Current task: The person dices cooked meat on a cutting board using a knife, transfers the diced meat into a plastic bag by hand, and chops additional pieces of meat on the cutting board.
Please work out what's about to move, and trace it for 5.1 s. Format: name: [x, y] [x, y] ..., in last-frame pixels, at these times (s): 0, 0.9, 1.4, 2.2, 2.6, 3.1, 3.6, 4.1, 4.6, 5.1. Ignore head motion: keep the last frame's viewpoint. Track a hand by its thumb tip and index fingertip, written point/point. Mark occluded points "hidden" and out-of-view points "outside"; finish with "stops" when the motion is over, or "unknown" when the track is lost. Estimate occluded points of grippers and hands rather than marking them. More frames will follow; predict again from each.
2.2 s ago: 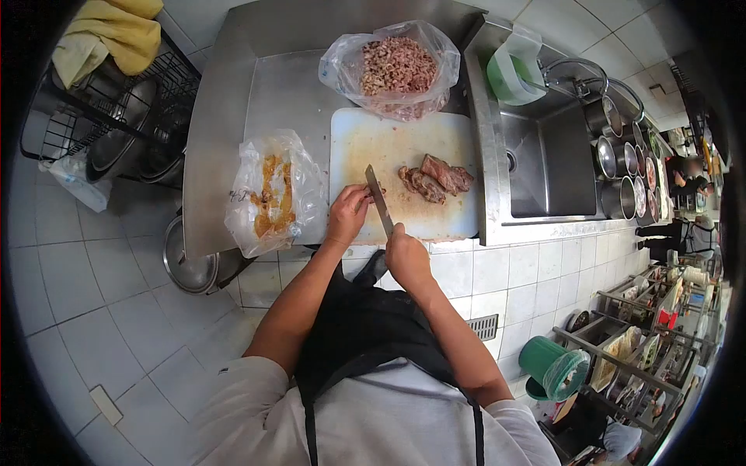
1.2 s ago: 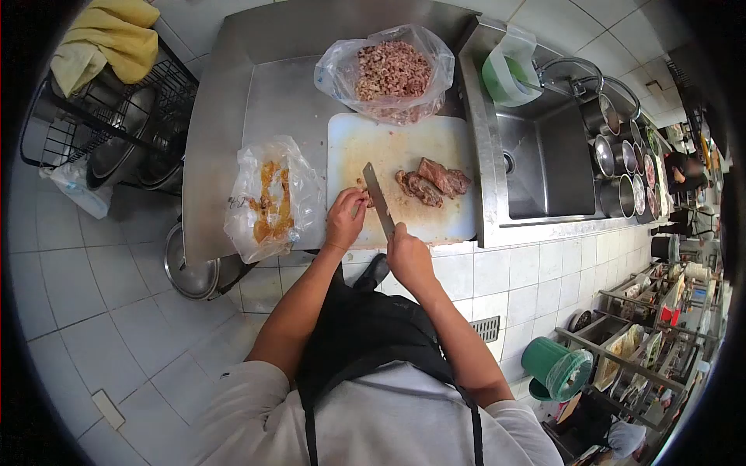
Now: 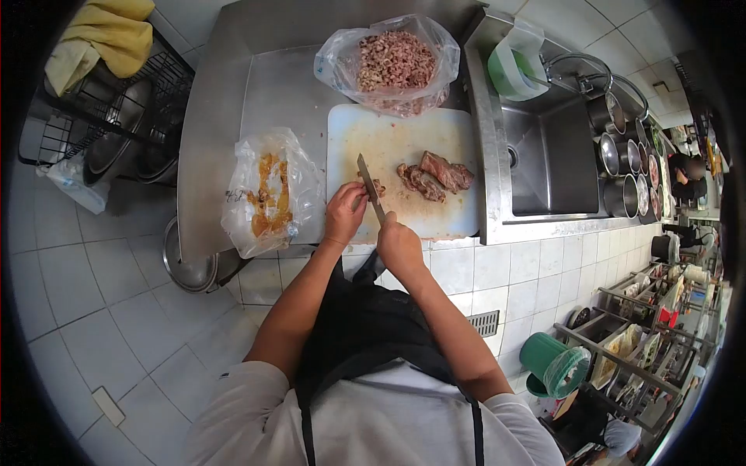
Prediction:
kitchen knife: [372, 191] [401, 202] [395, 214] [390, 203] [389, 202] [387, 182] [395, 203] [391, 201] [384, 186] [397, 209]
left hand: [365, 197]/[363, 191] [371, 199]/[367, 184] [373, 202]/[379, 185] [379, 196]/[376, 180] [377, 194]/[376, 182] [378, 195]/[379, 183] [375, 195]/[378, 180] [375, 195]/[376, 181] [376, 196]/[378, 185] [372, 197]/[373, 178]
right hand: [386, 229]/[389, 227] [406, 239]/[415, 242] [401, 240]/[407, 244] [401, 241]/[406, 244] [396, 241]/[403, 244] [390, 214]/[396, 218] [405, 242]/[410, 245] [401, 240]/[406, 242] [390, 222]/[395, 223] [406, 244]/[412, 247]

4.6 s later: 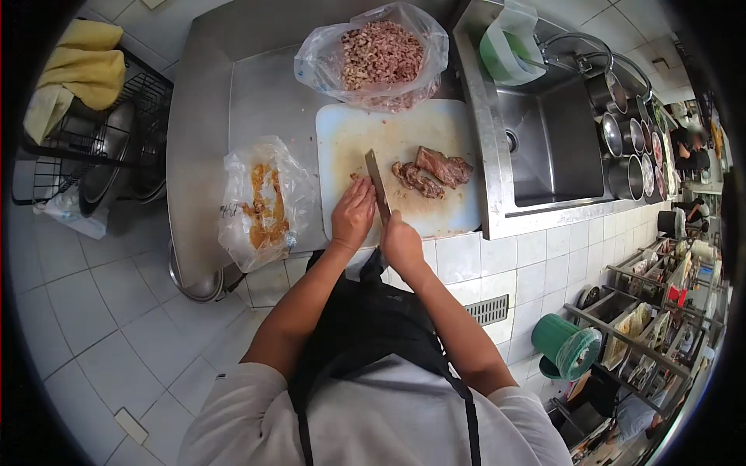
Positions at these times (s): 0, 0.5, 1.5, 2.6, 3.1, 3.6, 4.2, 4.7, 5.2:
kitchen knife: [379, 188] [393, 212] [387, 224] [373, 197] [379, 215] [369, 196] [372, 216] [367, 205] [381, 239]
left hand: [372, 199]/[373, 187] [367, 201]/[366, 182] [367, 202]/[367, 184] [364, 204]/[365, 190] [361, 204]/[360, 188] [361, 204]/[362, 192] [357, 204]/[357, 192] stops
right hand: [388, 224]/[393, 225] [405, 247]/[412, 249] [402, 258]/[406, 257] [383, 234]/[387, 235] [390, 254]/[397, 256] [380, 236]/[384, 234] [387, 256]/[392, 256] [381, 244]/[383, 243] [392, 273]/[399, 273]

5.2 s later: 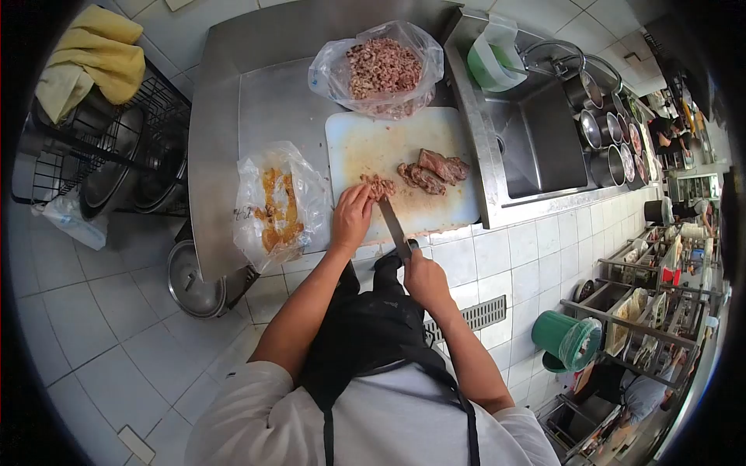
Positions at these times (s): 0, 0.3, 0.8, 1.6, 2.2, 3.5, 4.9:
kitchen knife: [395, 231] [382, 209] [380, 205] [373, 201] [379, 214] [425, 231] [395, 212]
left hand: [370, 201]/[368, 189] [368, 201]/[367, 191] [369, 199]/[369, 191] [362, 198]/[362, 197] [359, 193]/[358, 191] [398, 194]/[398, 184] [380, 204]/[376, 177]
right hand: [408, 262]/[414, 262] [398, 242]/[402, 242] [391, 239]/[396, 237] [385, 235]/[389, 235] [393, 249]/[398, 251] [426, 261]/[433, 266] [407, 244]/[412, 248]

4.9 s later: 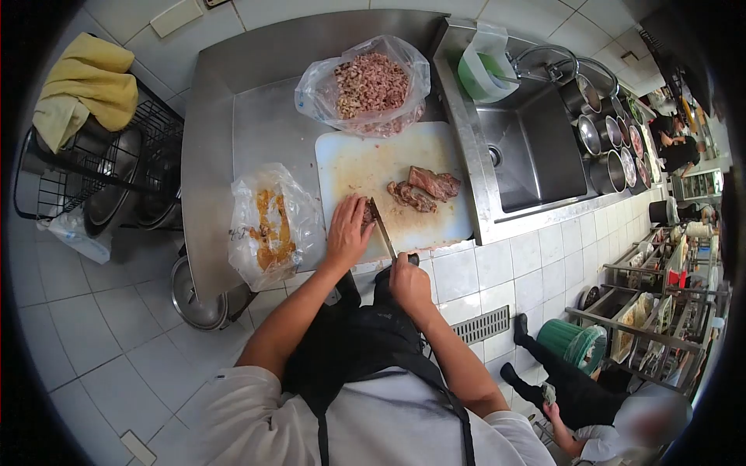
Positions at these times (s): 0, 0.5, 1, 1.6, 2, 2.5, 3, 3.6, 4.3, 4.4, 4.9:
kitchen knife: [384, 232] [381, 225] [370, 203] [380, 224] [372, 216] [370, 210] [380, 229] [365, 208] [385, 239] [378, 230] [363, 216]
left hand: [368, 224]/[363, 197] [367, 218]/[361, 200] [367, 218]/[362, 200] [363, 218]/[357, 201] [362, 216]/[358, 204] [365, 224]/[357, 203] [362, 224]/[352, 204] stops
right hand: [395, 264]/[401, 268] [394, 254]/[401, 258] [383, 235]/[389, 235] [393, 253]/[403, 258] [383, 245]/[392, 247] [382, 239]/[389, 240] [394, 259]/[402, 262] [376, 236]/[384, 238] [398, 270]/[408, 273] [391, 263]/[402, 266] [374, 244]/[383, 247]

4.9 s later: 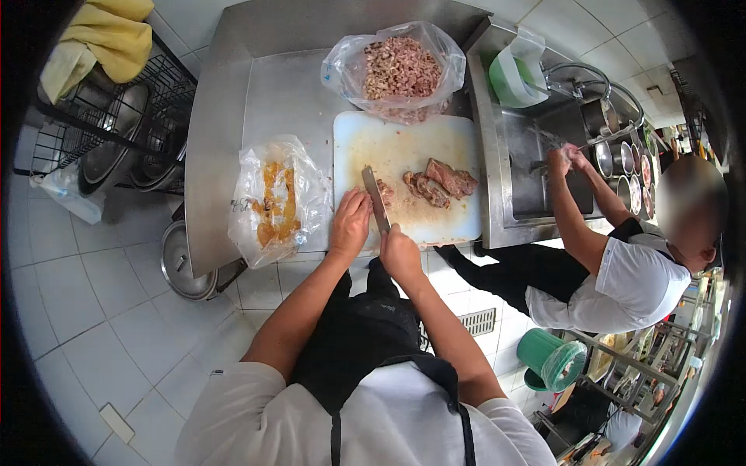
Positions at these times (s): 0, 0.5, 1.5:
kitchen knife: [377, 203] [391, 243] [369, 188]
right hand: [384, 233]/[392, 237] [403, 271]/[412, 275] [378, 220]/[387, 220]

